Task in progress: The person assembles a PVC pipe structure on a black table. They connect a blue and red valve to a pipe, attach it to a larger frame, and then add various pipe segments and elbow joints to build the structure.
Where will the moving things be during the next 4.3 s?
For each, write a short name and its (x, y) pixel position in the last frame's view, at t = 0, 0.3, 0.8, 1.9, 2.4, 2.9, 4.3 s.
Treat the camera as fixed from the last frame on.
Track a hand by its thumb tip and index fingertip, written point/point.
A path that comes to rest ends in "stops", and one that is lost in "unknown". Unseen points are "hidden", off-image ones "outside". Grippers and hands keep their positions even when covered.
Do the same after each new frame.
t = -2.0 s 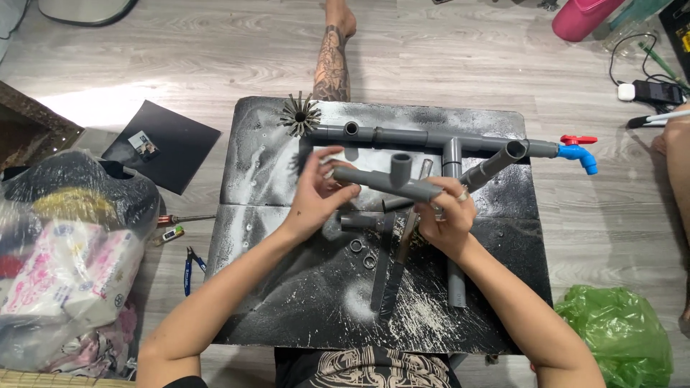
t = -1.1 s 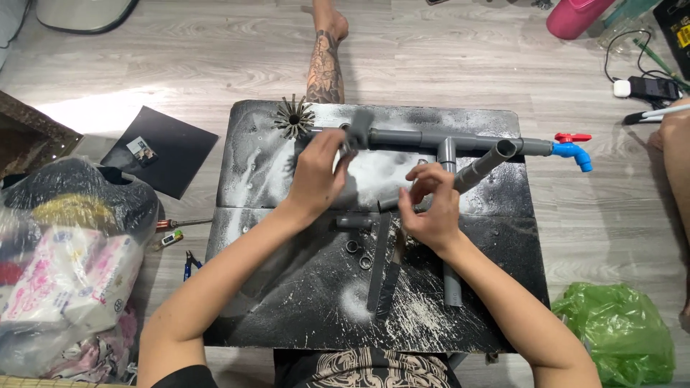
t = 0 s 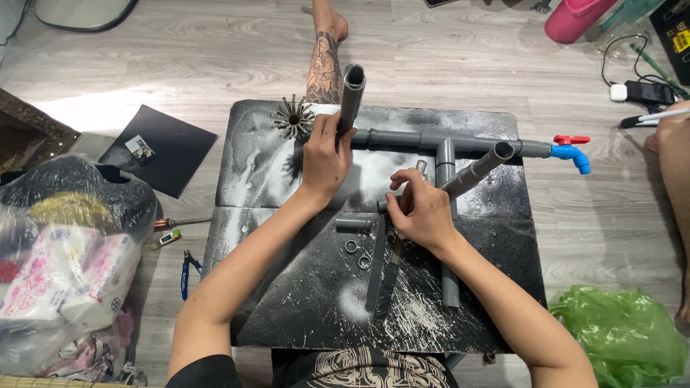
gray PVC pipe with tee fitting: (350, 102) (345, 105) (346, 106) (347, 121) (345, 122) stops
left hand: (357, 125)/(348, 110) (357, 126)/(347, 113) (355, 126)/(346, 116) (359, 128)/(350, 124) (357, 131)/(349, 126) (348, 133)/(347, 125) (345, 131)/(344, 129)
right hand: (387, 194)/(392, 181) (388, 194)/(392, 180) (392, 194)/(394, 182) (390, 195)/(393, 183) (388, 195)/(391, 175) (343, 136)/(351, 87) (340, 132)/(369, 81)

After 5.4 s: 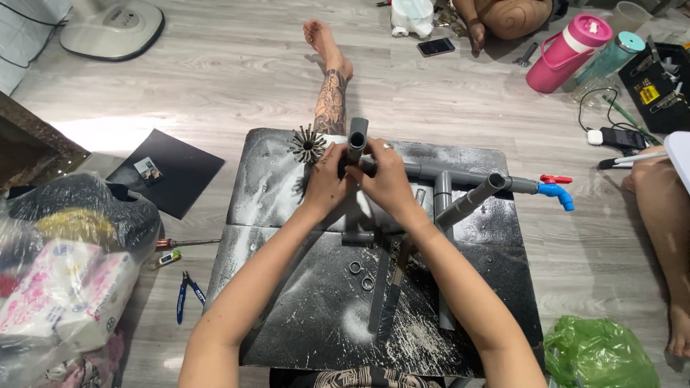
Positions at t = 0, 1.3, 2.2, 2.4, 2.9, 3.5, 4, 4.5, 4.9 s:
short gray PVC pipe: (358, 239) (358, 239) (356, 224) (359, 227) (346, 215) (354, 219) stops
left hand: (356, 164)/(356, 151) (365, 159)/(358, 162) (353, 221)/(364, 212) (370, 232)/(370, 213) (355, 216)/(360, 200) (363, 220)/(365, 207) stops
right hand: (349, 169)/(357, 144) (370, 236)/(367, 233) (374, 220)/(372, 220) (376, 219)/(375, 215) (383, 229)/(378, 218) (377, 222)/(372, 213) (374, 222)/(372, 210) (378, 222)/(372, 216) (377, 220)/(373, 206)

